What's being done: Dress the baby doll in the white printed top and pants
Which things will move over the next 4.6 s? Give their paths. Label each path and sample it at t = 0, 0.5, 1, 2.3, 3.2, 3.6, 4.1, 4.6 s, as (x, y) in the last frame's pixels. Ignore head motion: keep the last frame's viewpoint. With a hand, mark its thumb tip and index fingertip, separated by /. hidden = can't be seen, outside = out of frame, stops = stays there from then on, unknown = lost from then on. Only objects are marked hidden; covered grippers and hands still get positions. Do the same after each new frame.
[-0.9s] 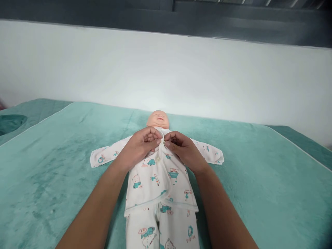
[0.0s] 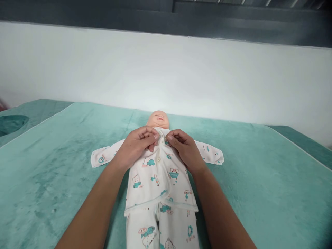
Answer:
left hand: (159, 135)/(158, 139) (162, 164)/(157, 168) (158, 162)/(155, 164) (161, 166)/(159, 165) (163, 163)/(158, 162) (164, 167)/(158, 161) (154, 166)/(156, 159) (163, 162)/(161, 160)
right hand: (169, 136)/(169, 140) (164, 163)/(165, 166) (164, 165)/(164, 165) (163, 165)/(170, 169) (160, 171)/(170, 163) (160, 170)/(170, 162) (161, 171)/(170, 161) (164, 156)/(170, 158)

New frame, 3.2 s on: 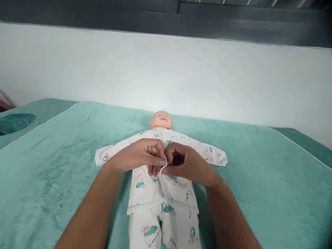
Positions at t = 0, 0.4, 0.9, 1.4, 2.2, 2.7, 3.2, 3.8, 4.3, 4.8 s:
white printed baby top: (163, 169) (163, 171) (162, 169) (164, 168) (161, 170) (160, 177) (164, 160) (163, 160) (161, 164) (160, 167)
left hand: (167, 162)/(162, 161) (168, 166)/(161, 161) (158, 165)/(160, 159) (167, 162)/(164, 160) (135, 208)/(141, 198) (126, 214)/(131, 213) (102, 158)/(104, 151) (96, 156)/(100, 145) (118, 199)/(124, 182) (119, 221)/(125, 216)
right hand: (163, 171)/(173, 163) (164, 170)/(174, 162) (164, 170)/(173, 161) (168, 156)/(174, 158) (187, 206)/(183, 198) (196, 226)/(189, 223) (217, 158)/(222, 153) (220, 148)/(221, 144) (196, 208)/(190, 186) (198, 230)/(194, 227)

